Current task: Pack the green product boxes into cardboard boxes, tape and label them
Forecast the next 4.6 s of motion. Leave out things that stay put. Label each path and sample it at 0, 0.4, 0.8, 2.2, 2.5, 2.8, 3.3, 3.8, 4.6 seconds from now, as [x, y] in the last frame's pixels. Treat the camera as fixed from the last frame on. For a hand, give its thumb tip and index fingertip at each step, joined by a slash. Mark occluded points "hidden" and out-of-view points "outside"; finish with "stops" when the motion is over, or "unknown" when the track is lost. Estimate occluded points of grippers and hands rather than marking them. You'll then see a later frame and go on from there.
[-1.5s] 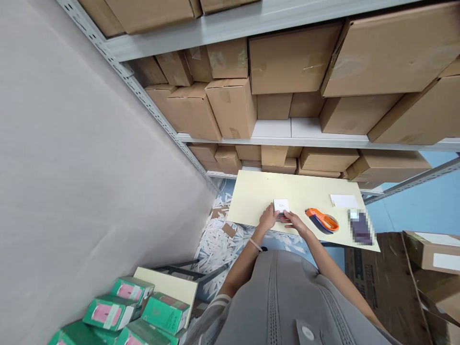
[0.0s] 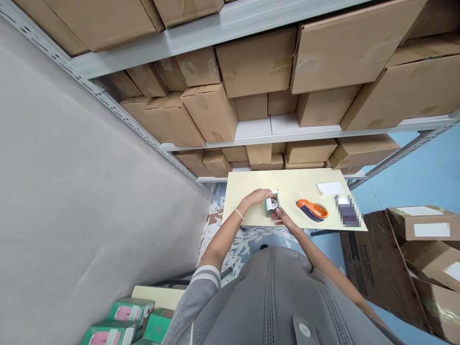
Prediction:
green product box with pink picture: [272, 205] [273, 205] [274, 204] [271, 207] [270, 210] [269, 210] [265, 202] [262, 207] [258, 216]
pale blue tumbler: [273, 203] [273, 203] [273, 203] [276, 203] [275, 204] [272, 203] [269, 193] [264, 194] [263, 190]
left hand: [272, 194]/[272, 196] [268, 191]/[270, 187] [271, 201]/[275, 192] [273, 206]/[279, 200] [272, 209]/[278, 201] [269, 208]/[274, 199] [267, 196]/[273, 181] [262, 195]/[269, 185] [260, 193]/[267, 176]
right hand: [276, 207]/[273, 207] [276, 207]/[273, 207] [276, 207]/[273, 207] [275, 207]/[275, 192] [275, 206]/[274, 194] [275, 206]/[273, 199] [272, 203]/[272, 195] [268, 205]/[269, 194] [272, 203]/[279, 184]

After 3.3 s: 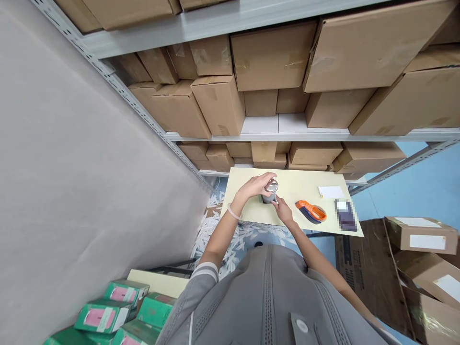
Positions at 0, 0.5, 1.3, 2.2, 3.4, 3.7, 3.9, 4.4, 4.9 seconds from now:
green product box with pink picture: [267, 198] [264, 204] [260, 210] stops
pale blue tumbler: [271, 191] [266, 192] [266, 186] [275, 214] [273, 182] [273, 180] [268, 181] [262, 180] [276, 186]
left hand: [269, 194]/[277, 179] [264, 192]/[272, 183] [263, 189]/[272, 173] [281, 208]/[292, 193] [237, 167]/[238, 153] [270, 188]/[264, 175] [274, 193]/[267, 176] [254, 181]/[258, 176] [263, 187]/[271, 180]
right hand: [273, 201]/[273, 194] [269, 203]/[270, 192] [273, 201]/[281, 183] [268, 215]/[264, 202] [290, 203]/[286, 185] [278, 207]/[287, 188] [275, 210]/[274, 196] [274, 212]/[292, 186] [293, 204]/[278, 193]

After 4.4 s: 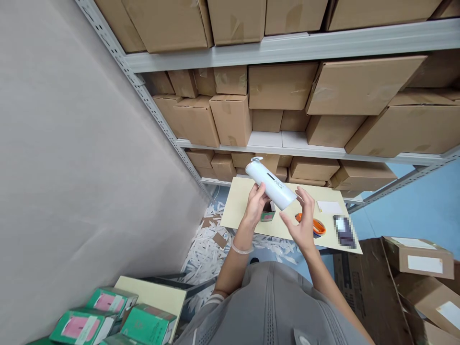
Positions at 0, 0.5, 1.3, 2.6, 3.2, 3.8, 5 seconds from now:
pale blue tumbler: [270, 184] [284, 190] [286, 192] [304, 205] [285, 194] [272, 199] [267, 204]
left hand: [265, 183]/[267, 180] [274, 187]/[279, 184] [274, 180]/[288, 184] [304, 205]/[299, 189] [289, 205]/[281, 188] [272, 213]/[265, 192] [266, 212]/[263, 193]
right hand: [283, 211]/[299, 188] [300, 204]/[286, 196] [282, 200]/[298, 178] [289, 204]/[297, 193] [283, 201]/[292, 177] [271, 203]/[274, 189] [266, 205]/[265, 204]

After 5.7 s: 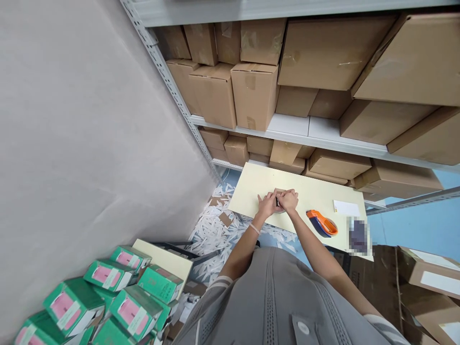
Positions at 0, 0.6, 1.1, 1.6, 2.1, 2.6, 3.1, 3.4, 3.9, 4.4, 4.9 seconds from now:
green product box with pink picture: [278, 202] [279, 199] [281, 200] [280, 202] [282, 202] [282, 203] [282, 202] [281, 201] [259, 174] [249, 168] [248, 171]
left hand: [279, 207]/[277, 189] [279, 204]/[267, 186] [282, 205]/[281, 193] [272, 196]/[271, 190] [278, 200]/[276, 190] [279, 201]/[277, 191] [280, 200]/[272, 192] [278, 198]/[273, 193] [257, 171]/[253, 168] [246, 163]/[247, 162] [235, 172]/[231, 164]
right hand: [278, 194]/[279, 199] [281, 194]/[286, 191] [291, 189]/[286, 187] [290, 195]/[285, 192] [289, 202]/[286, 196] [288, 203]/[286, 197] [287, 203]/[287, 196] [287, 201]/[284, 196] [263, 172]/[262, 170] [250, 167]/[250, 166] [270, 171]/[274, 162]

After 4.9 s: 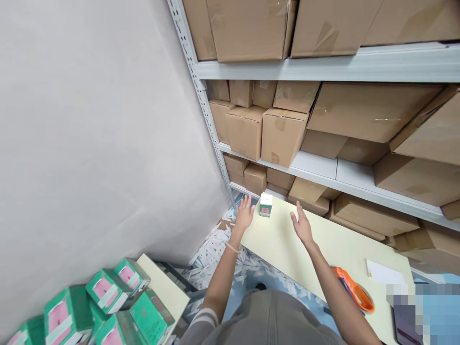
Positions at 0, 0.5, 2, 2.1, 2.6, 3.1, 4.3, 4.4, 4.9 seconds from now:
left hand: [254, 207]/[250, 197] [214, 255]/[201, 239] unknown
right hand: [292, 214]/[296, 203] [308, 241]/[316, 223] unknown

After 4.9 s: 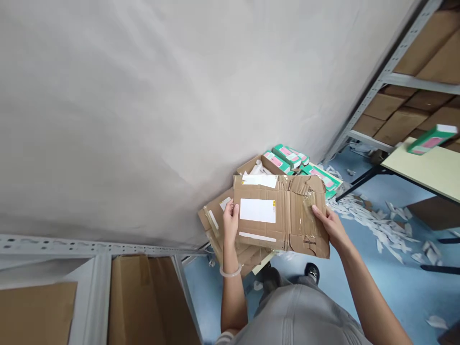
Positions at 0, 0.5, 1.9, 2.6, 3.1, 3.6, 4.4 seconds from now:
brown cardboard carton with white label: [280, 214] [380, 215] outside outside outside outside outside
left hand: [236, 204]/[235, 199] [330, 197]/[321, 190] outside outside outside outside outside
right hand: [312, 207]/[308, 205] outside/[434, 212] outside outside outside outside outside

